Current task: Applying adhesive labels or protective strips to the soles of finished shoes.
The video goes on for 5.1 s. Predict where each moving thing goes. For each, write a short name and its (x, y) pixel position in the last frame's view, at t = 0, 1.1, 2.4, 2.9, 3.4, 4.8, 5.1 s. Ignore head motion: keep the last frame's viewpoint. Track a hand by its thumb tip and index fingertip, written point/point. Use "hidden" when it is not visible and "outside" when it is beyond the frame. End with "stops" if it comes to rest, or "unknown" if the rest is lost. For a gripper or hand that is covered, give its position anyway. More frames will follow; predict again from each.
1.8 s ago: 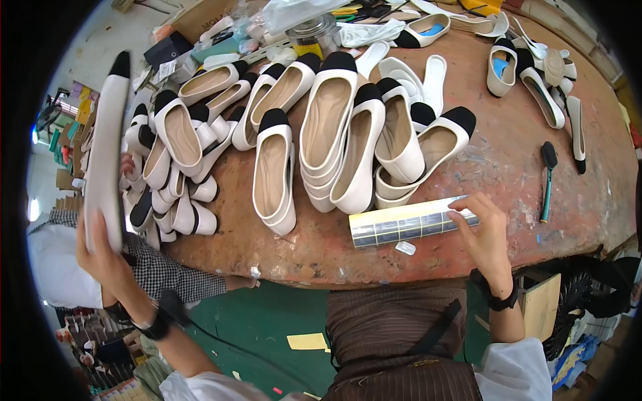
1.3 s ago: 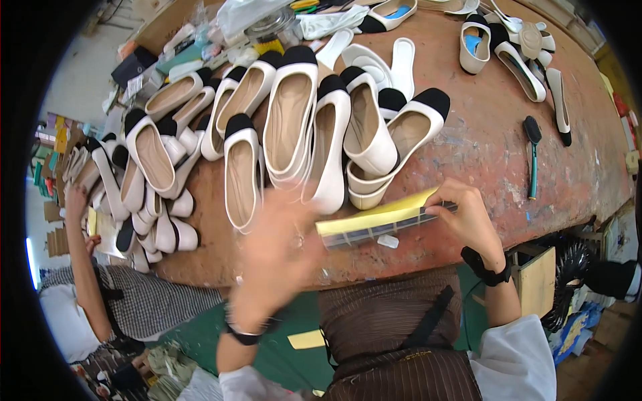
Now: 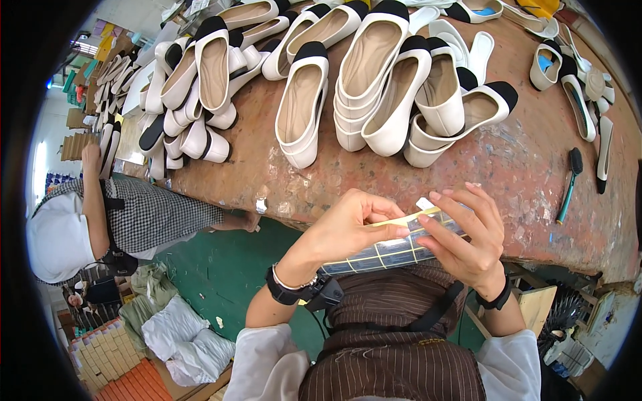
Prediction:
curled silver label sheet with yellow backing: (389, 247) (387, 245) (403, 246) (403, 244) (400, 204) (450, 218) (450, 218)
white flat shoe with black toe: (439, 86) (439, 86) (439, 86) (439, 86) (439, 86) (429, 153) (426, 168)
small silver adhesive labels: hidden (442, 190) (447, 201) (443, 195) (504, 207) (513, 114) (459, 118)
left hand: (408, 231)/(410, 229) (412, 210)/(404, 216) (423, 213)/(420, 214) (421, 213)/(421, 213) (444, 185)/(438, 187) (380, 196)/(403, 146) (378, 220)/(401, 163)
right hand: (423, 239)/(426, 220) (446, 218)/(443, 193) (451, 224)/(448, 205) (448, 221)/(445, 201) (496, 220)/(528, 190) (493, 189)/(534, 118) (468, 194)/(471, 134)

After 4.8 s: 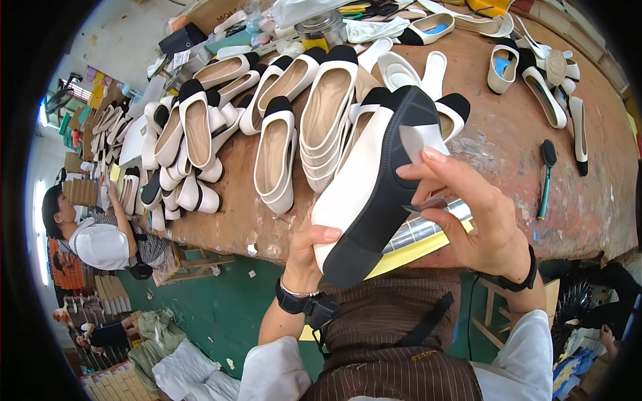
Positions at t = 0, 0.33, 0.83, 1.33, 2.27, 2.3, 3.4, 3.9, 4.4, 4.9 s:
curled silver label sheet with yellow backing: (416, 239) (416, 239) (416, 239) (422, 223) (426, 216) (426, 216) (426, 216) (455, 200) (400, 267) (359, 258)
white flat shoe with black toe: (373, 188) (373, 202) (348, 206) (139, 134) (146, 166) stops
white flat shoe with black toe: (275, 150) (275, 150) (275, 150) (275, 150) (295, 208) (299, 210) (239, 210) (146, 122) (142, 126) (142, 126)
small silver adhesive labels: (421, 142) (378, 158) (370, 216) hidden hidden hidden hidden hidden hidden hidden
left hand: (333, 232)/(357, 185) (335, 252)/(357, 200) (295, 259)/(313, 216) (157, 142)/(137, 134) (259, 258)/(286, 221) (262, 261)/(288, 221) (207, 255)/(197, 225) (153, 135)/(143, 121) (391, 277)/(407, 250) (362, 276)/(370, 244)
right hand: (426, 211)/(423, 146) (408, 219)/(375, 174) (431, 145)/(500, 84) (439, 237)/(432, 208) (361, 245)/(352, 236) (356, 246)/(345, 237) (434, 175)/(456, 165) (480, 215)/(475, 194) (430, 269)/(435, 277) (447, 236)/(450, 218)

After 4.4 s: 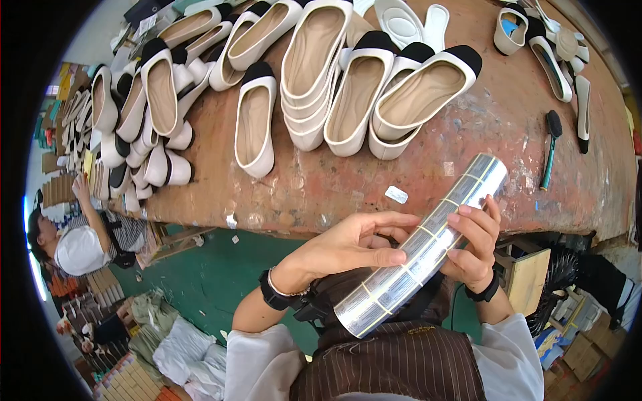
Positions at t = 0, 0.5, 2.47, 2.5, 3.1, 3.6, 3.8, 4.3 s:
curled silver label sheet with yellow backing: (421, 247) (381, 244) (312, 246) (317, 251) (308, 270) (318, 283) stops
left hand: (402, 252)/(415, 218) (363, 248)/(375, 212) (366, 235)/(362, 226) (371, 231)/(365, 223) (376, 216)/(365, 208) (356, 228)/(347, 216) (351, 229)/(344, 219) (338, 227)/(333, 221)
right hand: (442, 241)/(449, 250) (465, 205)/(471, 186) (387, 218)/(388, 217) (394, 213)/(398, 212) (392, 202)/(388, 196) (395, 208)/(397, 200) (397, 205)/(401, 200) (402, 200)/(408, 197)

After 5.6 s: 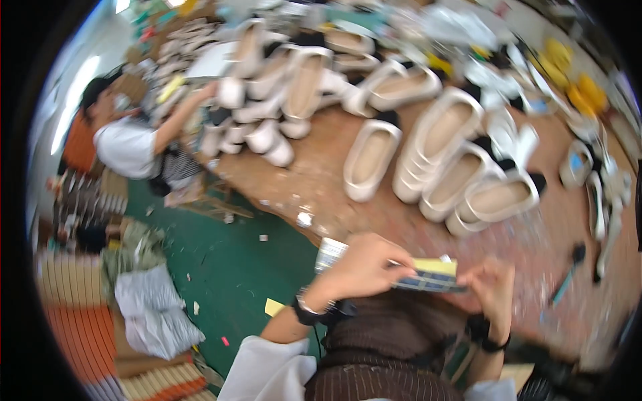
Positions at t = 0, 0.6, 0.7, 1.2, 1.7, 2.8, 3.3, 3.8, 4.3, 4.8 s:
curled silver label sheet with yellow backing: (406, 271) (427, 280) (421, 287) (416, 292) (417, 283) (429, 283) (438, 278) (446, 281) (501, 259) (512, 260)
small silver adhesive labels: hidden hidden hidden hidden (442, 254) (446, 262) (451, 258) (462, 270) (520, 293) (518, 280)
left hand: (409, 275)/(410, 269) (417, 278)/(416, 275) (421, 279)/(419, 277) (421, 279)/(416, 282) (423, 273)/(417, 270) (427, 292)/(424, 278) (430, 289)/(434, 272) (443, 289)/(444, 271) (490, 259)/(493, 239) (369, 180)/(363, 166)
right hand: (461, 278)/(464, 278) (456, 282)/(457, 266) (452, 284)/(454, 268) (451, 288)/(455, 272) (443, 289)/(446, 260) (442, 286)/(448, 263) (445, 286)/(453, 261) (460, 290)/(476, 273) (516, 300)/(557, 289) (517, 283)/(561, 271)

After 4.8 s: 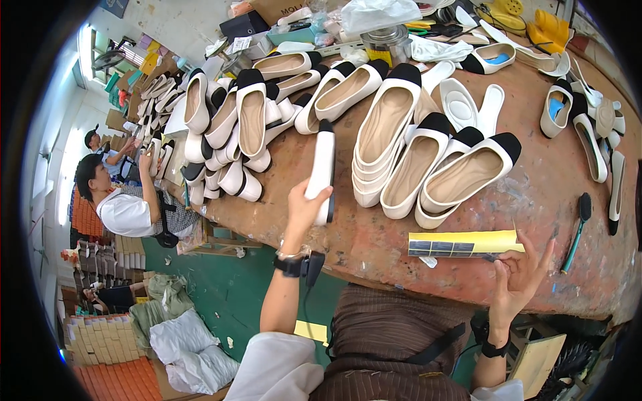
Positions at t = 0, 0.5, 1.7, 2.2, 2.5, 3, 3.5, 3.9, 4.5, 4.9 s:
curled silver label sheet with yellow backing: (465, 244) (465, 244) (465, 244) (462, 286) (459, 292) (519, 220) (519, 208) stops
white flat shoe with black toe: (321, 172) (345, 228) (399, 245) (218, 90) (230, 96) (239, 100) stops
white flat shoe with black toe: (469, 172) (469, 172) (469, 172) (469, 172) (469, 172) (482, 168) (437, 203) (417, 239) (277, 155) (222, 63)
small silver adhesive labels: (502, 257) (358, 213) (507, 171) (485, 220) (473, 248) (563, 175) (532, 189) (461, 186) (550, 191) (503, 235)
left hand: (328, 192)/(322, 180) (318, 275)/(337, 243) (352, 279)/(338, 287) (216, 109)/(210, 101) (250, 108)/(246, 98) (460, 207)/(464, 190) (399, 212)/(424, 197) (376, 265)/(408, 231) (241, 199)/(234, 184) (224, 93)/(207, 77)
right hand: (501, 261)/(552, 235) (386, 277)/(370, 216) (522, 207)/(528, 184) (466, 254)/(495, 234) (458, 271)/(482, 249) (538, 197)/(566, 180) (501, 247)/(538, 183) (440, 264)/(467, 194) (513, 213)/(550, 191) (504, 240)/(506, 236)

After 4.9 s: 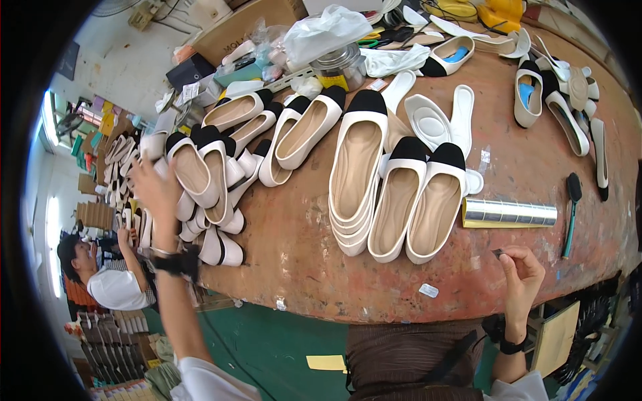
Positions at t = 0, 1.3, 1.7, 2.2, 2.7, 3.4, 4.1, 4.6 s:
curled silver label sheet with yellow backing: (509, 214) (509, 214) (507, 220) (528, 216) (438, 335) (419, 327) (420, 324) (415, 323)
white flat shoe with black toe: (160, 135) (178, 128) (178, 128) (178, 128) (178, 128) hidden hidden hidden
white flat shoe with black toe: (358, 157) (371, 297) (125, 184) (153, 160) (148, 197) stops
left hand: (172, 165)/(150, 150) (331, 349)/(344, 306) (132, 226)/(132, 220) (157, 182)/(131, 169) (397, 335)/(420, 317) (395, 343)/(398, 331) (400, 340)/(400, 328) (397, 339)/(400, 324)
right hand: (500, 258)/(501, 253) (406, 313)/(424, 268) (516, 221)/(523, 205) (536, 242)/(550, 226) (448, 326)/(463, 335) (431, 330)/(419, 324) (417, 332)/(405, 323) (421, 328)/(405, 323)

